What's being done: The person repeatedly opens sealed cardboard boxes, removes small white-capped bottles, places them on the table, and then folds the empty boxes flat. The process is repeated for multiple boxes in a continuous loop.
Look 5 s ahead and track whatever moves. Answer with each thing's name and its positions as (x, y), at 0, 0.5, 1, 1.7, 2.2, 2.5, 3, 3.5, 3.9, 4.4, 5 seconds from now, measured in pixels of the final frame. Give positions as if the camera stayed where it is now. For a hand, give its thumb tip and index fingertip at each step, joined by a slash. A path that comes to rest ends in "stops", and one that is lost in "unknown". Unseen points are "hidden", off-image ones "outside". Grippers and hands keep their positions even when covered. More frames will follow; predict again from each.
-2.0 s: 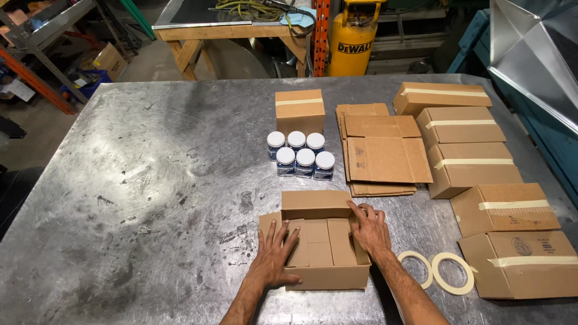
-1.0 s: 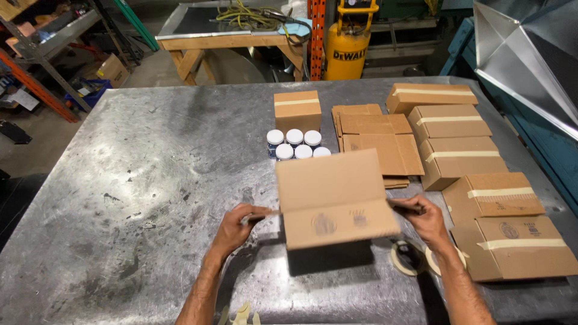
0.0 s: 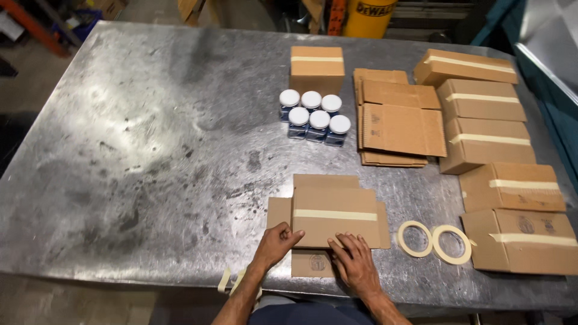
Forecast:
empty cardboard box: (331, 222) (328, 219) (331, 218) (333, 220) (336, 223) (338, 222) (339, 224) (340, 223) (345, 225) (339, 220) (336, 219)
strip of masking tape: (335, 215) (335, 215) (335, 215) (337, 214) (337, 215) (342, 214) (405, 192) (404, 180) (430, 196) (437, 142) (314, 159)
left hand: (301, 232)/(286, 240) (293, 220)/(293, 208) (293, 224)/(295, 214) (291, 212)/(294, 214) (290, 217)/(292, 210) (306, 202)/(310, 198) (408, 169)/(412, 165) (406, 143)/(407, 142) (463, 177)/(465, 173) (420, 105)/(429, 99) (298, 138)/(297, 135)

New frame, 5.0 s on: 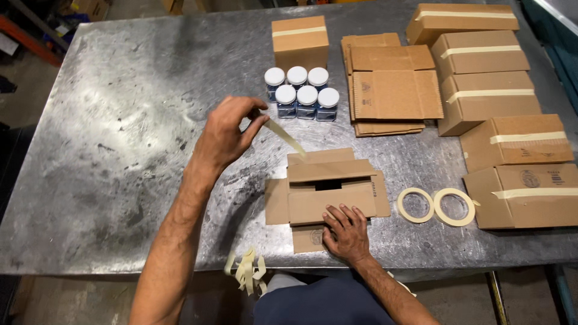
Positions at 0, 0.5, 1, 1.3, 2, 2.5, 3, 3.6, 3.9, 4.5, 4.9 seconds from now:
empty cardboard box: (329, 194) (326, 194) (324, 193) (322, 191) (327, 190) (324, 190) (328, 187) (330, 182) stops
strip of masking tape: (283, 135) (220, 184) (213, 241) (186, 278) hidden hidden hidden hidden hidden hidden hidden
left hand: (267, 115)/(265, 112) (201, 166)/(203, 167) (201, 225)/(204, 222) (188, 267)/(201, 267) (251, 263)/(251, 256) (245, 244)/(244, 225) (301, 220)/(301, 219) (326, 201)/(312, 171) (306, 194)/(299, 165) (293, 201)/(293, 192) (306, 234)/(304, 214)
right hand: (326, 228)/(322, 215) (324, 226)/(322, 214) (326, 227)/(325, 216) (325, 227)/(325, 217) (329, 227)/(328, 215) (327, 223)/(327, 212) (377, 223)/(377, 219) (336, 198)/(351, 175) (353, 196)/(366, 168) (380, 180)/(381, 163) (369, 164)/(369, 143)

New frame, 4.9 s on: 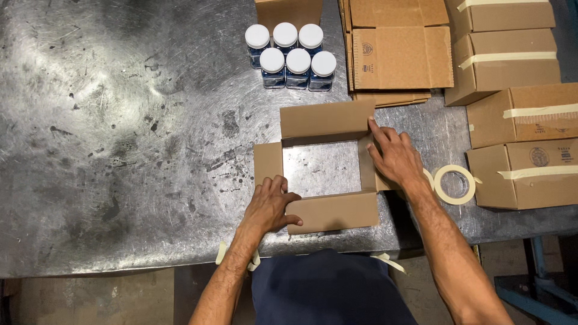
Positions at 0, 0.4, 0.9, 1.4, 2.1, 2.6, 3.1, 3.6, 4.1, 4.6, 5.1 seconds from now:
empty cardboard box: (327, 168) (327, 169) (328, 173) (329, 166) (319, 184) (317, 183) (328, 170) (412, 87) (416, 50) (418, 41) (418, 38)
left hand: (302, 226)/(298, 202) (302, 210)/(296, 203) (273, 182)/(265, 169) (253, 181)/(251, 175) (265, 233)/(285, 214) (280, 204)/(260, 182) (284, 198)/(250, 175) (385, 154)/(358, 139) (379, 90)/(369, 87) (373, 91)/(355, 87) (305, 118)/(306, 118)
right hand: (371, 146)/(371, 121) (369, 142)/(365, 128) (398, 145)/(430, 118) (430, 157)/(431, 137) (402, 217)/(393, 181) (365, 186)/(379, 173) (387, 173)/(387, 162) (419, 153)/(423, 152) (412, 102)/(411, 102) (419, 104)/(424, 119) (376, 84)/(382, 83)

